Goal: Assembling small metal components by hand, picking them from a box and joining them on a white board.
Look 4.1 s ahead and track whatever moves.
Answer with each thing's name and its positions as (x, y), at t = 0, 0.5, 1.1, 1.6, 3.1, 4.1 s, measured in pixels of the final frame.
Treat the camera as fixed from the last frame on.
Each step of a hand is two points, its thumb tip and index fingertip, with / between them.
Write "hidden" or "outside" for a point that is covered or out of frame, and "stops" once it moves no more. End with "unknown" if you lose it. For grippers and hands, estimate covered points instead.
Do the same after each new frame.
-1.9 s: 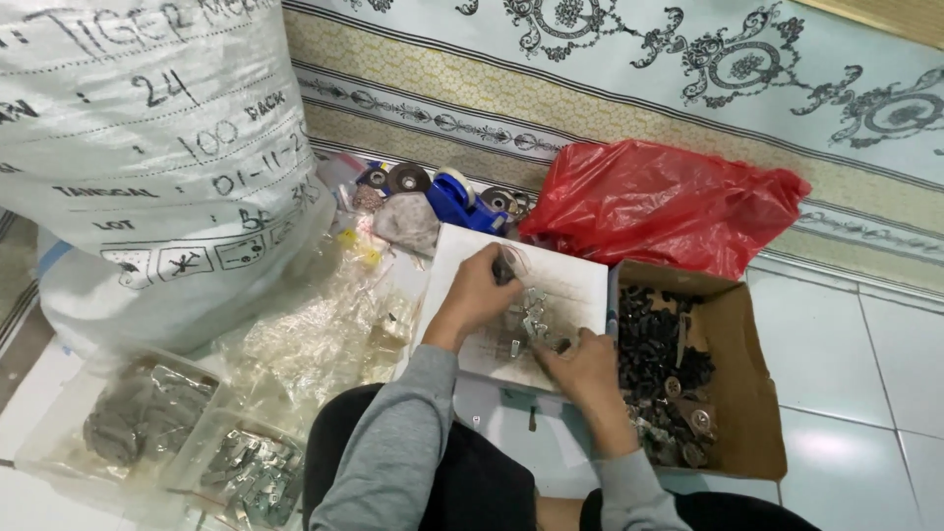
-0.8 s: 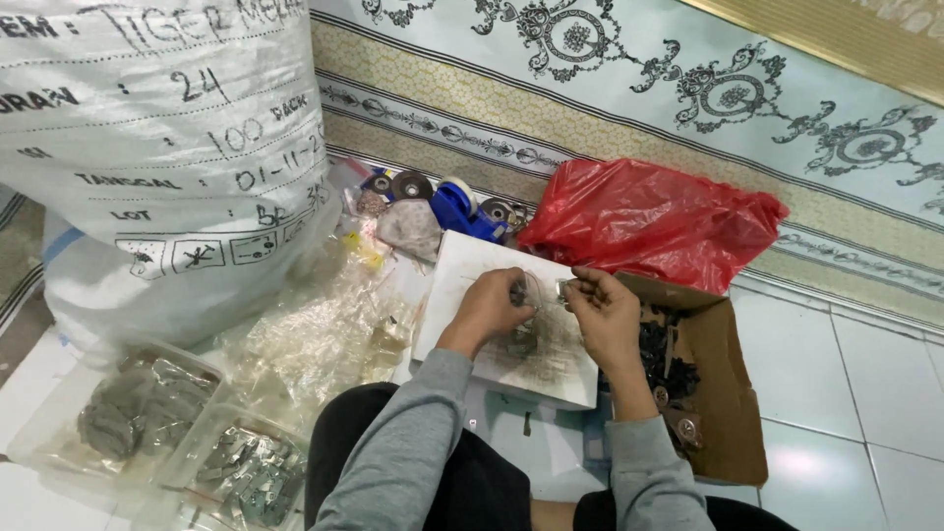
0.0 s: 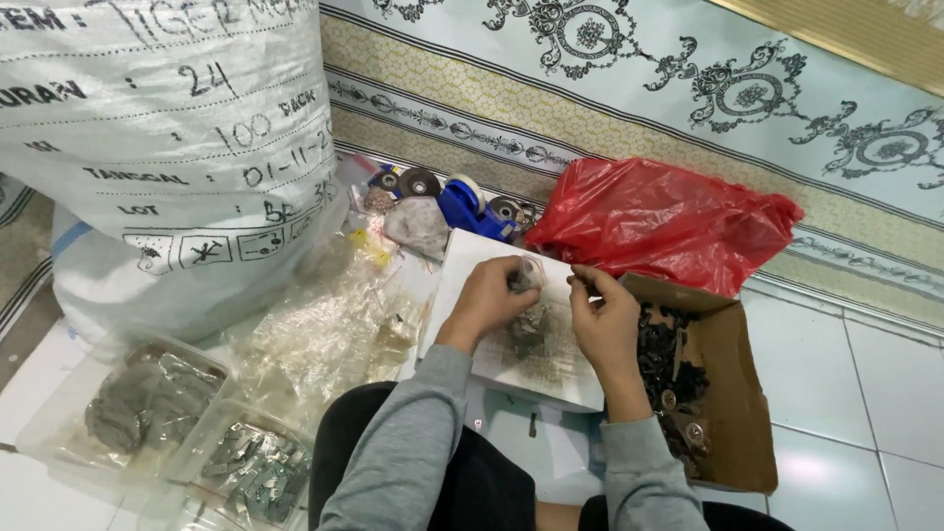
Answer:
small clear plastic parts bag: (525, 277) (521, 278) (530, 289) (528, 297) (524, 285) (505, 271)
left hand: (541, 297)/(532, 276) (540, 295)/(525, 277) (537, 312)/(528, 292) (544, 317)/(535, 298) (531, 305)/(527, 285) (516, 289)/(503, 269)
right hand: (572, 285)/(568, 269) (543, 330)/(526, 308) (565, 277)/(578, 255) (552, 269)/(557, 251) (554, 285)/(557, 279) (533, 346)/(540, 319)

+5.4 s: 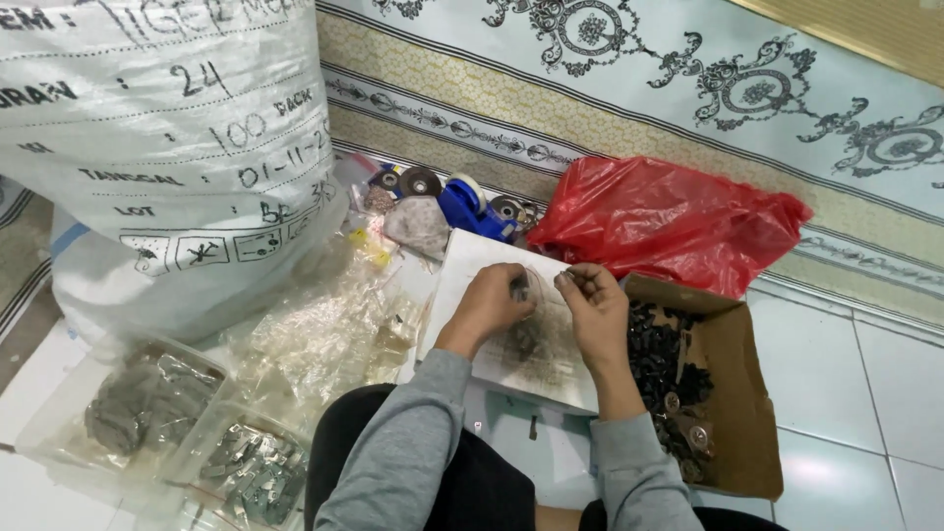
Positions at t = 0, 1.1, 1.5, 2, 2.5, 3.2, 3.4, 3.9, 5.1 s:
small clear plastic parts bag: (522, 289) (499, 264) (506, 270) (509, 274) (525, 290) (530, 299) (528, 300) (529, 296) (521, 285)
small silver metal clips: (524, 338) (517, 311) (536, 335) (548, 344) (546, 341) (570, 304) (565, 286) (544, 279) (534, 347)
left hand: (532, 305)/(523, 280) (509, 281)/(501, 265) (516, 288)/(508, 273) (517, 291)/(510, 273) (530, 304)/(524, 284) (534, 315)/(530, 296) (533, 317)/(529, 298) (536, 312)/(532, 297) (532, 305)/(523, 292)
right hand: (561, 277)/(568, 269) (515, 315)/(512, 309) (525, 354)/(531, 322) (543, 360)/(539, 335) (546, 346)/(546, 338) (573, 313)/(577, 296) (569, 296)/(578, 274) (552, 283)/(559, 268) (550, 347)/(559, 338)

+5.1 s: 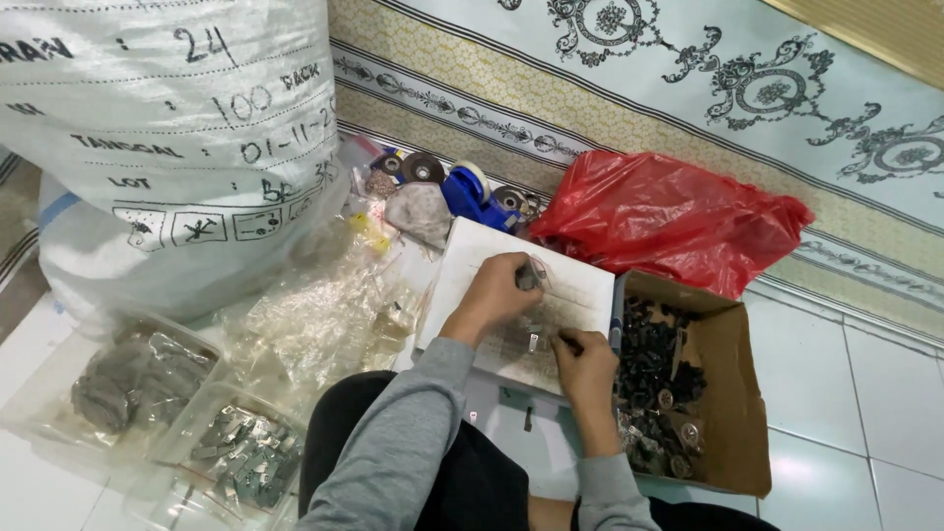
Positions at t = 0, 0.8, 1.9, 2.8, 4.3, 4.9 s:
small clear plastic parts bag: (529, 276) (531, 278) (536, 288) (554, 311) (559, 320) (548, 322)
small silver metal clips: (537, 339) (539, 337) (551, 283) hidden hidden hidden
left hand: (540, 296)/(531, 283) (541, 298)/(531, 284) (542, 303)/(540, 282) (555, 300)/(560, 290) (558, 294)/(558, 292) (529, 314)/(526, 316)
right hand: (554, 340)/(562, 331) (532, 344)/(538, 334) (554, 288)/(554, 276) (577, 305)/(577, 283) (564, 328)/(571, 315) (542, 350)/(578, 313)

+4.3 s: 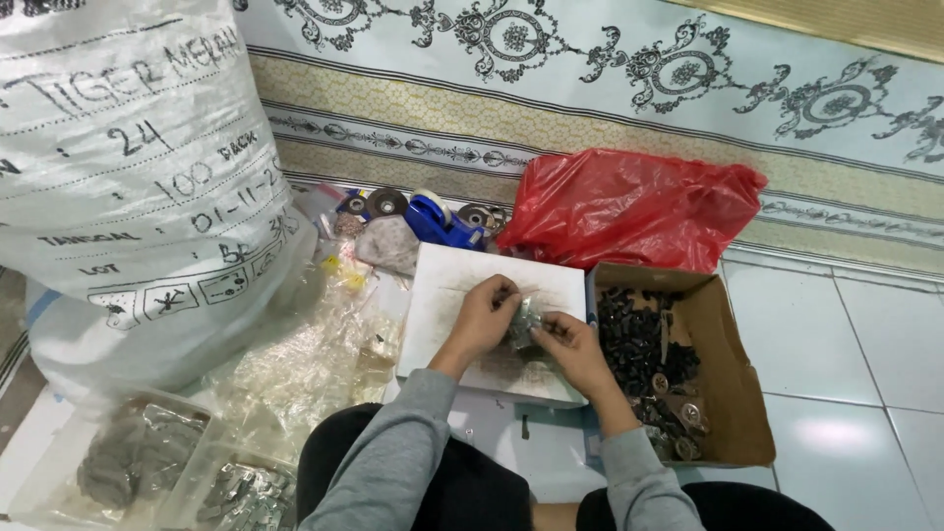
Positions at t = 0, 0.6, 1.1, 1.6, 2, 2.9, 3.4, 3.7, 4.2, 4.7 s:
small clear plastic parts bag: (524, 322) (516, 325) (514, 331) (525, 355) (514, 377) outside outside outside outside hidden
left hand: (519, 296)/(520, 295) (499, 321)/(498, 323) (499, 320)/(499, 324) (515, 328)/(512, 335) (502, 350)/(497, 368) outside outside outside (489, 504)/(486, 476) (593, 359)/(596, 351)
right hand: (531, 329)/(536, 315) (513, 353)/(542, 311) (509, 365)/(527, 312) (525, 343)/(532, 306) (541, 374)/(532, 343) (295, 530)/(292, 492) (436, 484)/(427, 465) (522, 481)/(524, 503) (530, 508)/(538, 524) (689, 399)/(695, 393)

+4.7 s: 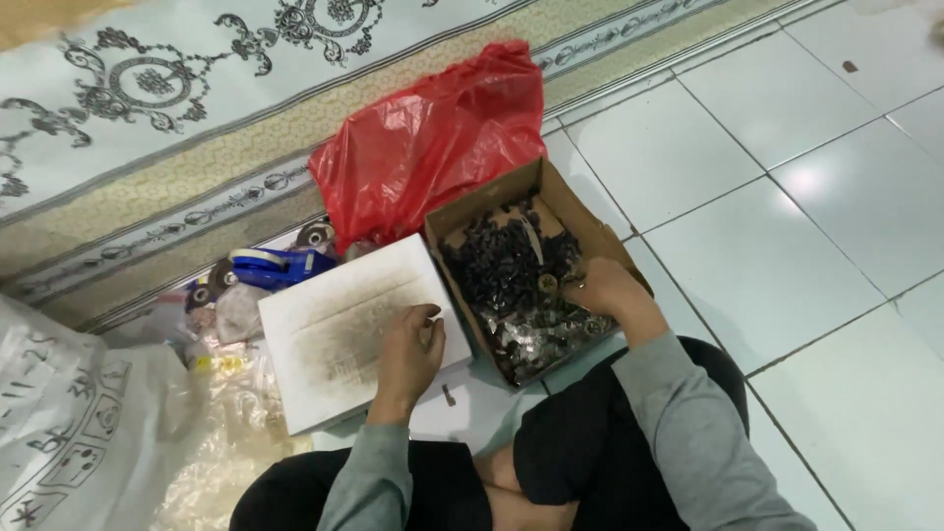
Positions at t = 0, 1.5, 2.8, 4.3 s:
left hand: (441, 321)/(443, 312) (459, 321)/(464, 316) (527, 265)/(521, 257) (529, 302)/(530, 296)
right hand: (564, 293)/(576, 280) (522, 282)/(503, 263) (541, 267)/(535, 262) (538, 306)/(544, 293)

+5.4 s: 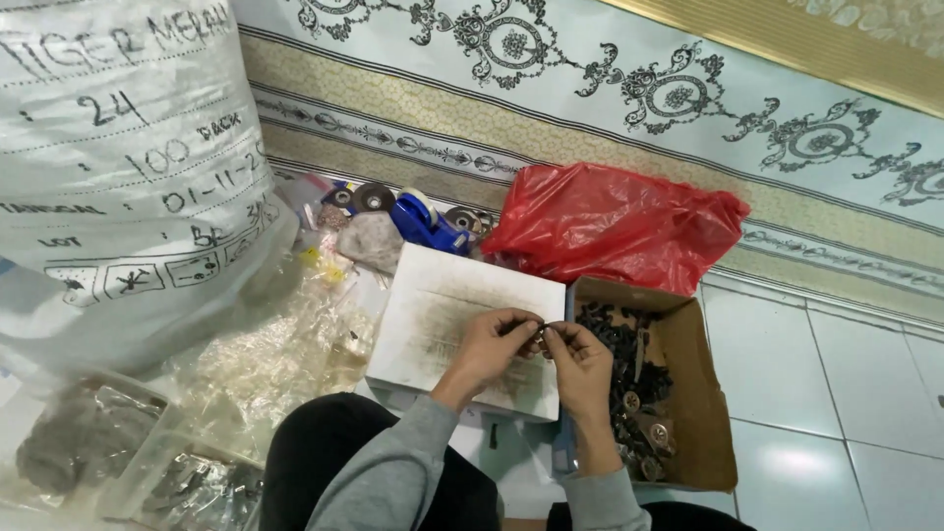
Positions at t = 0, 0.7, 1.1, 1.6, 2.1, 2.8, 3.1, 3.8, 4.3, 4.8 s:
small black plastic piece: (541, 332) (551, 339) (550, 325) (544, 312) stops
left hand: (535, 325)/(541, 323) (545, 336)/(553, 335) (540, 323)/(549, 313) (521, 340)/(525, 324) (522, 339)/(525, 324) (546, 356)/(547, 340) (595, 390)/(606, 380) (607, 380)/(608, 380) (627, 385)/(615, 377) (624, 406)/(626, 402)
right hand: (549, 332)/(548, 328) (553, 341)/(547, 344) (548, 329)/(551, 322) (541, 314)/(541, 307) (553, 317)/(551, 302) (600, 384)/(603, 355) (629, 406)/(627, 375) (627, 422)/(635, 401) (641, 394)/(635, 389) (637, 406)/(632, 405)

